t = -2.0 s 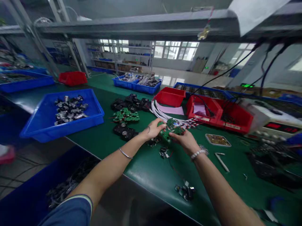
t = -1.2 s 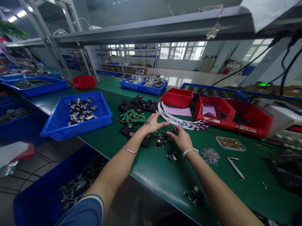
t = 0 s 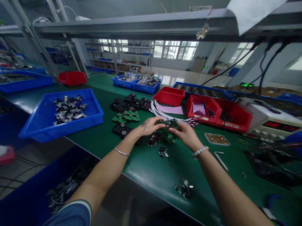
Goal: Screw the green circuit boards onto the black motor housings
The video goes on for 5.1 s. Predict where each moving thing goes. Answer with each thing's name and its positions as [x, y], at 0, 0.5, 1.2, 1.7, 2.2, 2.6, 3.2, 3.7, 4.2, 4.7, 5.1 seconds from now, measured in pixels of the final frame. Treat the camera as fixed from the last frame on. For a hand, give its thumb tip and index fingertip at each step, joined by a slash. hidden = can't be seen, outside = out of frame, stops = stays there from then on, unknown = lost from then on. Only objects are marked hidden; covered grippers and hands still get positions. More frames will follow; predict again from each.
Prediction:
green circuit board panel: [169, 124] [171, 122] [168, 124] [168, 120] [163, 124] [154, 127] hidden hidden hidden hidden hidden
green circuit board panel: [130, 116] [130, 116] [130, 116] [130, 116] [130, 116] [130, 116] [162, 114] [169, 115] [176, 113] [168, 118] [161, 123]
left hand: [165, 125]/[166, 122] [162, 118]/[162, 121] [164, 122]/[161, 120] [163, 121]/[166, 113] [165, 121]/[161, 119] [132, 112]/[126, 110] [158, 111]/[153, 103] [164, 120]/[161, 119] [159, 119]/[159, 119] [159, 125]/[159, 118] [165, 121]/[163, 120]
right hand: [169, 129]/[168, 126] [170, 120]/[169, 122] [167, 124]/[168, 123] [165, 124]/[167, 124] [161, 125]/[165, 123] [161, 125]/[164, 123] [162, 116]/[161, 116] [165, 121]/[168, 124] [171, 115]/[173, 116] [164, 122]/[167, 122] [160, 126]/[163, 124]

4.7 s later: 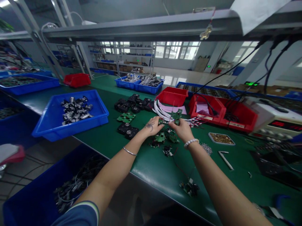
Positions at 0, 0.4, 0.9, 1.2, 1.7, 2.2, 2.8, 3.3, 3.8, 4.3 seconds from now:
green circuit board panel: [173, 117] [165, 122] [154, 125] [154, 125] hidden hidden hidden hidden hidden hidden
green circuit board panel: [126, 117] [126, 117] [128, 117] [132, 115] [166, 120] [169, 120] [168, 118] [170, 120] [166, 125] [170, 131]
left hand: [163, 124]/[163, 118] [169, 120]/[168, 119] [129, 110]/[124, 109] [131, 111]/[129, 109] [165, 116]/[161, 112] [167, 122]/[165, 117] [166, 119]/[162, 116] [162, 116]/[160, 113] [168, 119]/[167, 115] [173, 126]/[171, 120]
right hand: [169, 121]/[171, 121] [164, 125]/[166, 123] [169, 125]/[171, 123] [169, 120]/[170, 120] [164, 119]/[163, 119] [169, 121]/[170, 123] [169, 119]/[171, 121] [166, 122]/[165, 121] [167, 123]/[167, 121] [186, 125]/[185, 127]

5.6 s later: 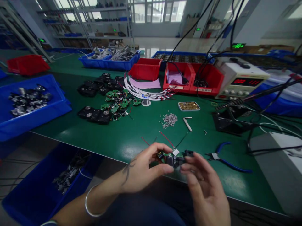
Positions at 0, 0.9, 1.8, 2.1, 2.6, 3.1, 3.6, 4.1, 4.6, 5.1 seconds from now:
green circuit board assembly with red and black wires: [171, 159] [201, 116] [179, 125] [176, 126] [176, 129] [176, 129] [177, 126] [176, 130] [177, 130] [180, 126]
left hand: [174, 169]/[172, 152] [161, 118]/[161, 117] [164, 123]/[166, 122] [163, 123]/[163, 125] [175, 120]/[175, 119] [176, 121]/[177, 123] [158, 122]/[158, 122] [176, 122]/[176, 120] [176, 123]/[178, 122] [173, 118]/[174, 116]
right hand: [185, 169]/[191, 151] [206, 107]/[203, 110] [179, 115]/[178, 118] [177, 117]/[176, 120] [177, 117]/[175, 120] [176, 118]/[175, 122] [178, 116]/[176, 120] [176, 119]/[175, 123] [176, 119]/[175, 123] [180, 116]/[178, 120]

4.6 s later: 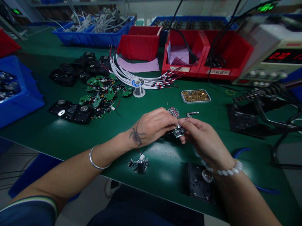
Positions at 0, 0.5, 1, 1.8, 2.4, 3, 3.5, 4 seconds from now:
green circuit board assembly with red and black wires: [177, 131] [182, 126] [179, 126] stops
left hand: [176, 128]/[179, 127] [171, 119]/[173, 116] [163, 119]/[162, 121] [179, 125]/[173, 126] [174, 126]/[174, 127] [159, 126]/[158, 125] [159, 125]/[159, 127] [173, 123]/[170, 124]
right hand: [176, 120]/[175, 124] [183, 116]/[180, 120] [181, 117]/[179, 120] [181, 118]/[179, 121] [179, 118]/[178, 121] [181, 117]/[181, 119] stops

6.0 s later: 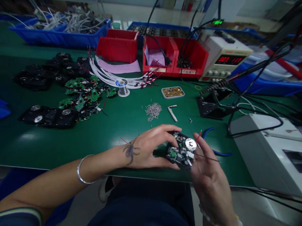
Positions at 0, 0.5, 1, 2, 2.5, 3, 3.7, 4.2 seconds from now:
green circuit board assembly with red and black wires: [181, 153] [188, 160] [192, 157] stops
green circuit board assembly with red and black wires: [132, 156] [132, 156] [150, 161] [153, 134] [155, 136] [168, 129] [158, 135] [160, 135]
left hand: [178, 171]/[179, 149] [146, 141]/[138, 134] [153, 169]/[150, 155] [145, 112]/[145, 113] [154, 128]/[153, 130] [150, 123]/[151, 121] [157, 128]/[157, 128] [155, 127]/[160, 125]
right hand: [193, 165]/[191, 134] [191, 158]/[190, 149] [205, 169]/[197, 151] [159, 124]/[159, 124] [158, 124]/[158, 124] [179, 122]/[176, 123] [162, 123]/[161, 125] [163, 123]/[161, 126]

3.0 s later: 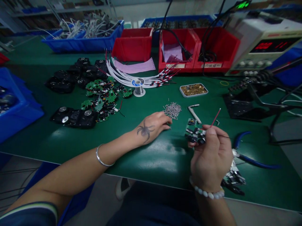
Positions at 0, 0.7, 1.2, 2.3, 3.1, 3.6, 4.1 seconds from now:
green circuit board assembly with red and black wires: [195, 134] [182, 140] [184, 139] [184, 140] [197, 133] [186, 134] [184, 138]
left hand: [170, 125]/[171, 123] [184, 133]/[183, 132] [181, 131]/[186, 129] [184, 135]/[182, 134] [166, 117]/[166, 117] [172, 117]/[177, 114] [182, 132]/[188, 134]
right hand: [210, 126]/[206, 127] [188, 126]/[185, 128] [189, 126]/[185, 129] [191, 126]/[189, 129] [211, 126]/[207, 128] [196, 126]/[193, 128] [193, 127]/[194, 130]

